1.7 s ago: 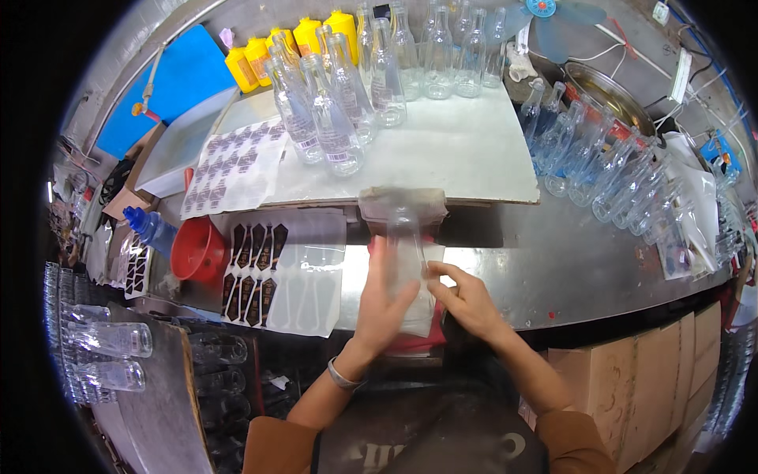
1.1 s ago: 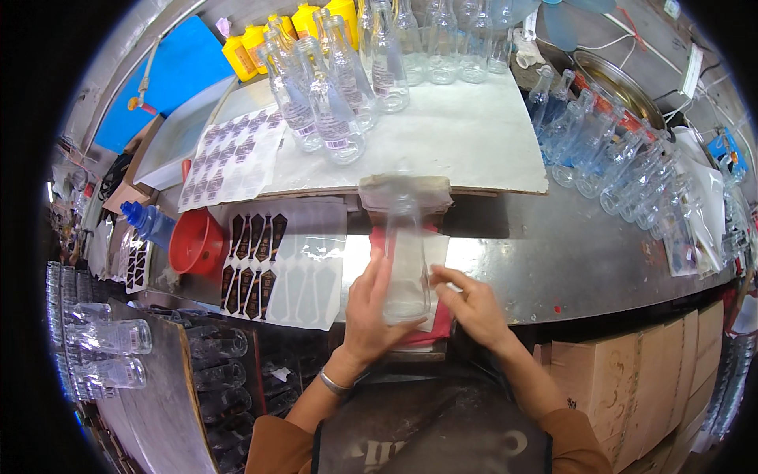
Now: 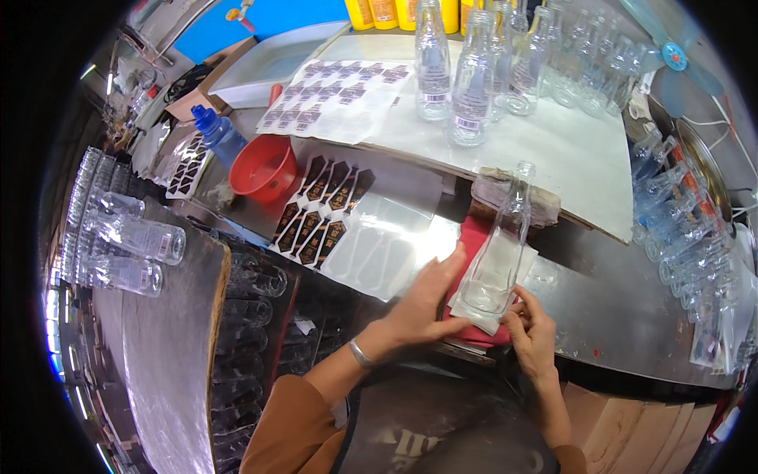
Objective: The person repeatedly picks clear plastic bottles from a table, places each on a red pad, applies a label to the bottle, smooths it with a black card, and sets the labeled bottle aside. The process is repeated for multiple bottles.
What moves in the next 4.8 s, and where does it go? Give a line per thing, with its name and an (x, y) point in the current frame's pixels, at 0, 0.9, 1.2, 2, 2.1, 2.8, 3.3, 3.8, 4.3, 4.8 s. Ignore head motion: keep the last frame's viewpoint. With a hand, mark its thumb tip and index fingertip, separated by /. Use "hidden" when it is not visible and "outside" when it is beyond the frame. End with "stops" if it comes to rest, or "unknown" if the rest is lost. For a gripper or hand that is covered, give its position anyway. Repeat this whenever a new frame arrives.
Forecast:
black tie-shaped label: (330, 239) (330, 239) (360, 277) (544, 266) (532, 264) (526, 256) (518, 261) (520, 261) (524, 263) (529, 263)
left hand: (468, 317)/(465, 253) (346, 290)/(349, 277) (340, 279)/(344, 275) (494, 289)/(508, 263) (497, 271)/(512, 227) (493, 262)/(512, 207) (482, 281)/(481, 234) (482, 279)/(481, 231) (501, 263)/(514, 222) (500, 264)/(500, 202)
right hand: (503, 316)/(514, 289) (494, 316)/(519, 273) (499, 320)/(525, 281) (512, 295)/(521, 267) (503, 285)/(515, 260) (498, 279)/(512, 253) (509, 284)/(510, 265) (505, 286)/(510, 266) (503, 287)/(510, 267) (577, 258)/(564, 252)

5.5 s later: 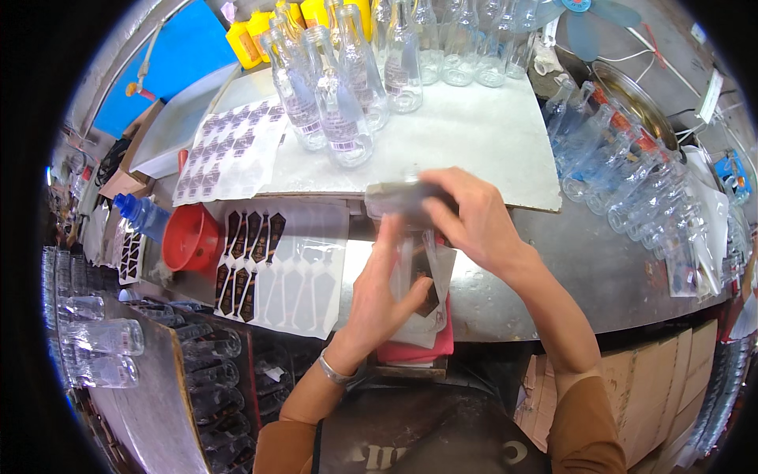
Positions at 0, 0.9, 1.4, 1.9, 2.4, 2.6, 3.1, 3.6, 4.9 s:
black tie-shaped label: (423, 284) (423, 278) (414, 280) (412, 284) (408, 285) (413, 287) (419, 283) (420, 277) (415, 285)
black card: (415, 201) (446, 313) (461, 369) (450, 211) (457, 286) (452, 283) (466, 274) (417, 214) (446, 286)
left hand: (423, 282)/(383, 213) (415, 334)/(373, 259) (403, 331)/(391, 268) (398, 272)/(380, 231) (393, 214)/(408, 233) (398, 212)/(423, 236) (396, 208)/(425, 224) (367, 238)/(388, 233) (398, 287)/(388, 247)
right hand: (434, 199)/(428, 169) (411, 353)/(404, 345) (449, 366)/(442, 355) (477, 204)/(474, 180) (433, 227)/(426, 244) (418, 225)/(427, 252) (440, 210)/(433, 242) (439, 212)/(428, 189) (455, 286)/(447, 267)

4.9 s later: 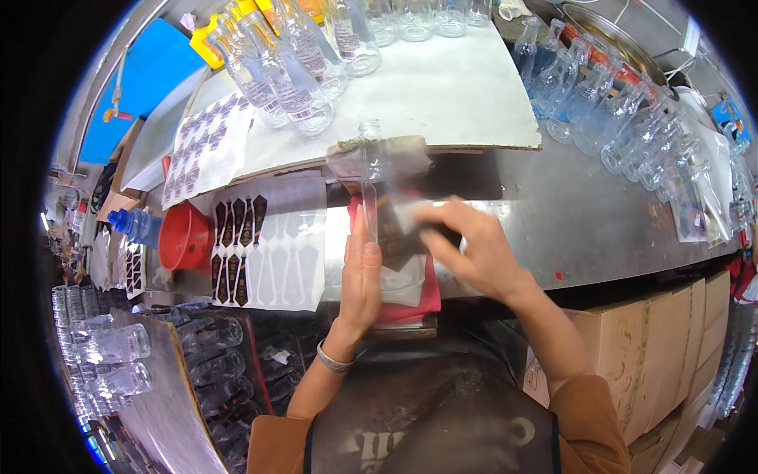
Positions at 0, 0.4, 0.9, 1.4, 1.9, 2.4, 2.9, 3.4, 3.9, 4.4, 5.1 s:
clear bottle: (388, 213) (391, 220) (391, 220) (390, 218) (389, 215) (392, 228) (388, 217) (399, 209) (404, 217) (404, 217) (392, 215)
clear barcode label: hidden hidden hidden hidden hidden hidden hidden hidden hidden (209, 188) (392, 233)
black card: (420, 237) (402, 193) (451, 296) (445, 261) (437, 223) (424, 243) (409, 267) hidden hidden hidden hidden
left hand: (374, 246)/(362, 207) (367, 242)/(364, 210) (388, 247)/(361, 207) (388, 247)/(361, 207) (363, 262)/(342, 218) (412, 291)/(341, 230) (405, 287)/(345, 231) (409, 285)/(373, 229) (225, 188)/(199, 185) (208, 199)/(206, 192) (391, 272)/(396, 232)
right hand: (431, 237)/(419, 217) (410, 200)/(399, 181) (439, 249)/(428, 245) (410, 253)/(417, 241) (439, 222)/(432, 193) (392, 215)/(379, 203) (413, 270)/(400, 256) (430, 272)/(433, 250) (458, 253)/(460, 234) (434, 296)/(441, 238) (416, 290)/(422, 238)

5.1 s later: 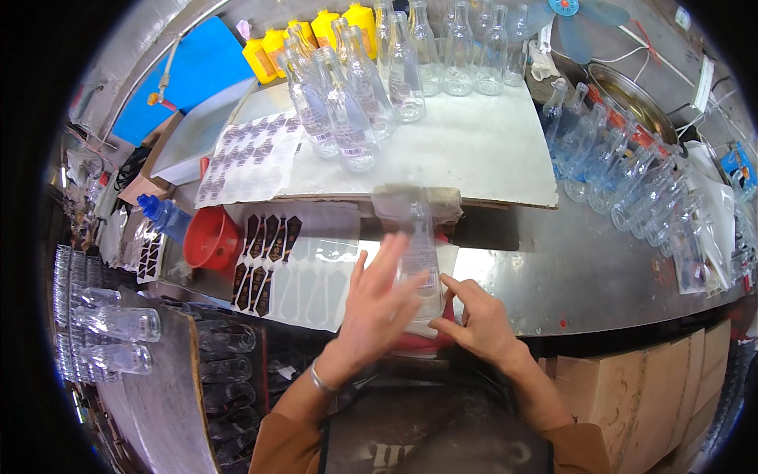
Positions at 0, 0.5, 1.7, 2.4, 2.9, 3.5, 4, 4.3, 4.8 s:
clear bottle: (420, 255) (422, 256) (419, 252) (419, 249) (421, 253) (417, 252) (421, 256) (420, 250) (417, 239)
clear barcode label: (422, 270) (424, 275) (423, 278) (431, 275) (439, 273) (415, 278) (424, 276) (420, 272) (414, 266)
black card: hidden hidden (475, 277) (434, 242) (393, 210) (461, 230) (420, 223) (426, 277) (435, 356)
left hand: (416, 304)/(426, 270) (408, 277)/(415, 241) (416, 284)/(419, 244) (418, 326)/(391, 250) (427, 322)/(370, 255) (411, 325)/(380, 261) (420, 322)/(376, 264) (386, 316)/(356, 263) (425, 191)/(409, 161)
right hand: (435, 324)/(446, 278) (441, 275)/(441, 257) (482, 270)/(475, 254) (434, 328)/(417, 323) (424, 227)/(422, 219) (468, 240)/(465, 227) (435, 237)/(428, 216) (413, 306)/(412, 301) (443, 363)/(439, 347)

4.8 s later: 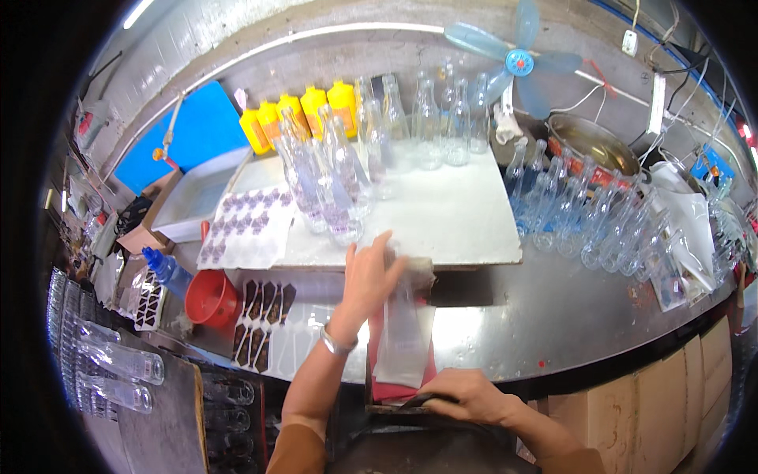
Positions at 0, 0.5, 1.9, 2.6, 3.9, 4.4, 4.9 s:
clear bottle: (399, 302) (385, 181) (379, 184) stops
clear bottle: (428, 128) (428, 128) (403, 320) (410, 314) (404, 315) stops
black tie-shaped label: (288, 297) (288, 297) (288, 297) (288, 297) (302, 366) (397, 316) (403, 330)
clear barcode label: (400, 326) (387, 212) (380, 203) stops
black card: (420, 401) (488, 281) hidden hidden (479, 385) (468, 391) hidden
left hand: (405, 260)/(389, 234) (374, 139)/(362, 113) (397, 342)/(382, 310) (382, 351)/(365, 318) (311, 389)/(312, 380) (389, 332)/(400, 316) (399, 329)/(396, 297)
right hand: (428, 406)/(423, 392) (499, 273)/(489, 264) (418, 354)/(421, 324) (437, 354)/(433, 332) (470, 348)/(465, 341) (453, 353)/(447, 344) (418, 328)/(422, 313)

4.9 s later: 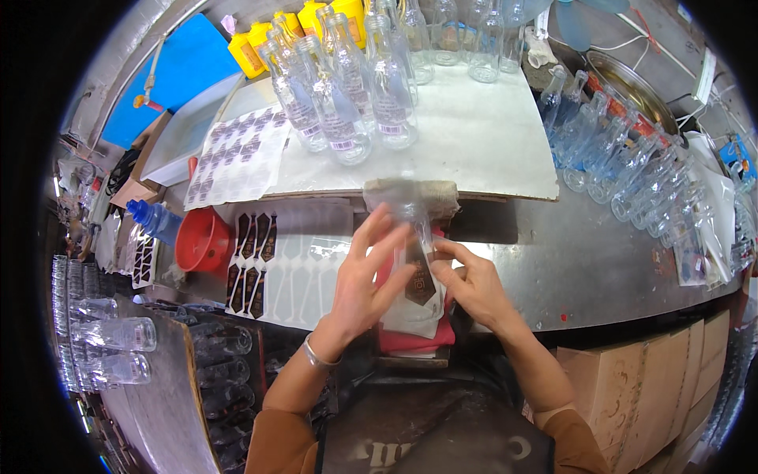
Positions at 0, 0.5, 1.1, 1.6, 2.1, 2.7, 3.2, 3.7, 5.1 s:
black card: hidden hidden hidden hidden hidden (428, 199) (431, 254) (434, 309) (452, 277)
left hand: (411, 270)/(408, 232) (414, 272)/(417, 228) (408, 286)/(389, 232) (407, 291)/(392, 240) (409, 291)/(392, 241) (416, 292)/(394, 242) (349, 271)/(349, 242) (367, 229)/(381, 226) (396, 212)/(423, 229)
right hand: (433, 268)/(436, 250) (423, 282)/(432, 254) (435, 280)/(434, 256) (426, 289)/(431, 261) (429, 288)/(429, 261) (438, 202)/(434, 175) (418, 355)/(407, 348) (446, 312)/(434, 290) (414, 227)/(418, 236)

